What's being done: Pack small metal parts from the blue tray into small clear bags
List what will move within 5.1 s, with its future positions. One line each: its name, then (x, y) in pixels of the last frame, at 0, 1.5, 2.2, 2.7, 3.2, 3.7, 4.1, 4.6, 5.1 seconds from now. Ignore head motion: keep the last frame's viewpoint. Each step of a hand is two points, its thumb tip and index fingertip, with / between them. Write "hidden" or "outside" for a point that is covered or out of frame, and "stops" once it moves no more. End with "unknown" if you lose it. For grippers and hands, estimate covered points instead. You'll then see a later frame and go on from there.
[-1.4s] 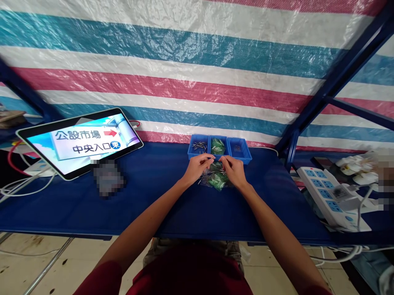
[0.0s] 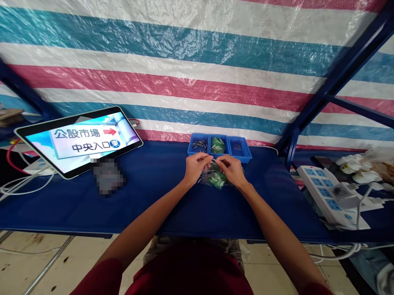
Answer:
left hand: (214, 156)/(213, 159) (214, 157)/(214, 155) (215, 159)/(215, 159) (204, 157)/(202, 157) (192, 174)/(193, 177) (213, 162)/(213, 163) (216, 158)/(216, 156) (215, 158)/(215, 157) (217, 157)/(210, 155)
right hand: (217, 161)/(216, 164) (223, 155)/(220, 163) (218, 160)/(220, 171) (219, 158)/(224, 168) (219, 159)/(223, 169) (221, 158)/(219, 161) (220, 159)/(220, 165) (224, 156)/(220, 158) (216, 162)/(215, 164)

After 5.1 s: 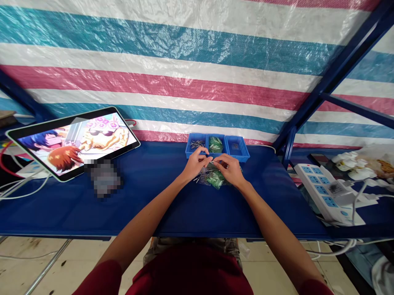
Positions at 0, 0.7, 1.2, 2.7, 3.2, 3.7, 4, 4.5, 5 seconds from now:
left hand: (214, 157)/(208, 156) (212, 155)/(211, 156) (212, 156)/(211, 154) (198, 140)/(197, 140) (193, 181)/(191, 180) (194, 173)/(195, 176) (211, 157)/(210, 159) (213, 156)/(213, 158) (212, 154)/(214, 154)
right hand: (214, 162)/(212, 164) (218, 158)/(217, 160) (217, 158)/(216, 161) (218, 156)/(220, 168) (216, 159)/(219, 170) (216, 159)/(218, 169) (216, 159)/(213, 158) (217, 157)/(217, 163) (220, 154)/(218, 160)

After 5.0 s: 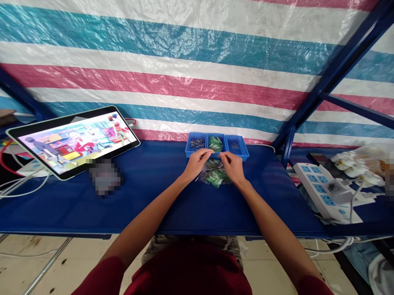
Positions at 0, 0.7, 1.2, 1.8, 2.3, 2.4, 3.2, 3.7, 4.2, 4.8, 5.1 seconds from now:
left hand: (212, 153)/(214, 153) (214, 156)/(214, 153) (210, 153)/(207, 162) (212, 154)/(213, 156) (212, 156)/(211, 154) (212, 155)/(211, 152) (209, 152)/(209, 152) (212, 158)/(210, 163) (198, 156)/(196, 158) (206, 163)/(208, 165) (214, 156)/(213, 156)
right hand: (220, 154)/(217, 159) (216, 157)/(215, 159) (214, 159)/(214, 163) (221, 152)/(220, 163) (215, 159)/(214, 161) (214, 160)/(214, 162) (218, 154)/(219, 164) stops

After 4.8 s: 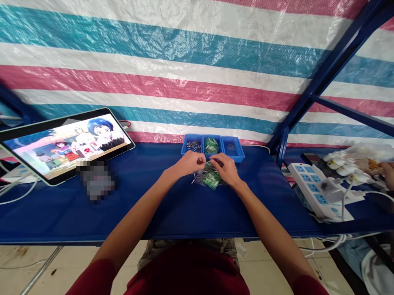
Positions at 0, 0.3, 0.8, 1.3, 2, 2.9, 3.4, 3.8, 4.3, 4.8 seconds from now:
left hand: (202, 165)/(204, 167) (210, 158)/(208, 158) (210, 157)/(209, 158) (210, 161)/(209, 151) (208, 156)/(205, 166) (210, 160)/(209, 158) (193, 144)/(196, 142) (194, 182)/(190, 183) (200, 168)/(202, 169) (209, 158)/(209, 157)
right hand: (211, 161)/(209, 160) (213, 159)/(212, 160) (216, 155)/(217, 168) (211, 161)/(209, 163) (212, 160)/(212, 166) (211, 159)/(211, 165) (212, 158)/(215, 169) (212, 159)/(215, 169) (211, 160)/(209, 162) (213, 159)/(212, 162)

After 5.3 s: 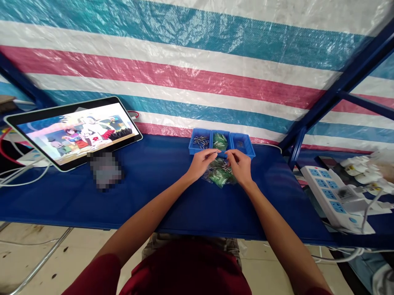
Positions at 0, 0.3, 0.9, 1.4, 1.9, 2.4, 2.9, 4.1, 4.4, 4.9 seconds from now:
left hand: (218, 154)/(219, 153) (218, 156)/(213, 154) (217, 154)/(217, 153) (214, 152)/(216, 152) (204, 160)/(205, 162) (207, 161)/(206, 164) (219, 155)/(217, 153) (209, 143)/(211, 142) (205, 145)/(205, 144) (200, 164)/(199, 168)
right hand: (228, 152)/(224, 155) (221, 158)/(217, 156) (221, 156)/(219, 160) (225, 153)/(223, 162) (224, 153)/(222, 162) (221, 156)/(219, 158) (221, 156)/(220, 158) (223, 154)/(221, 162) stops

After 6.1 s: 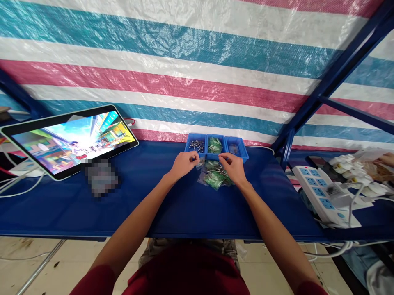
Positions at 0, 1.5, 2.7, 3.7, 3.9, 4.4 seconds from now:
small clear plastic bag: hidden hidden (212, 160) (235, 152) stops
left hand: (199, 161)/(198, 162) (198, 168)/(194, 165) (212, 162)/(208, 156) (202, 161)/(201, 163) (207, 169)/(205, 170) (209, 172)/(207, 172)
right hand: (220, 157)/(217, 157) (236, 147)/(236, 143) (218, 158)/(217, 157) (236, 149)/(239, 142) (229, 153)/(228, 151) (224, 156)/(222, 156)

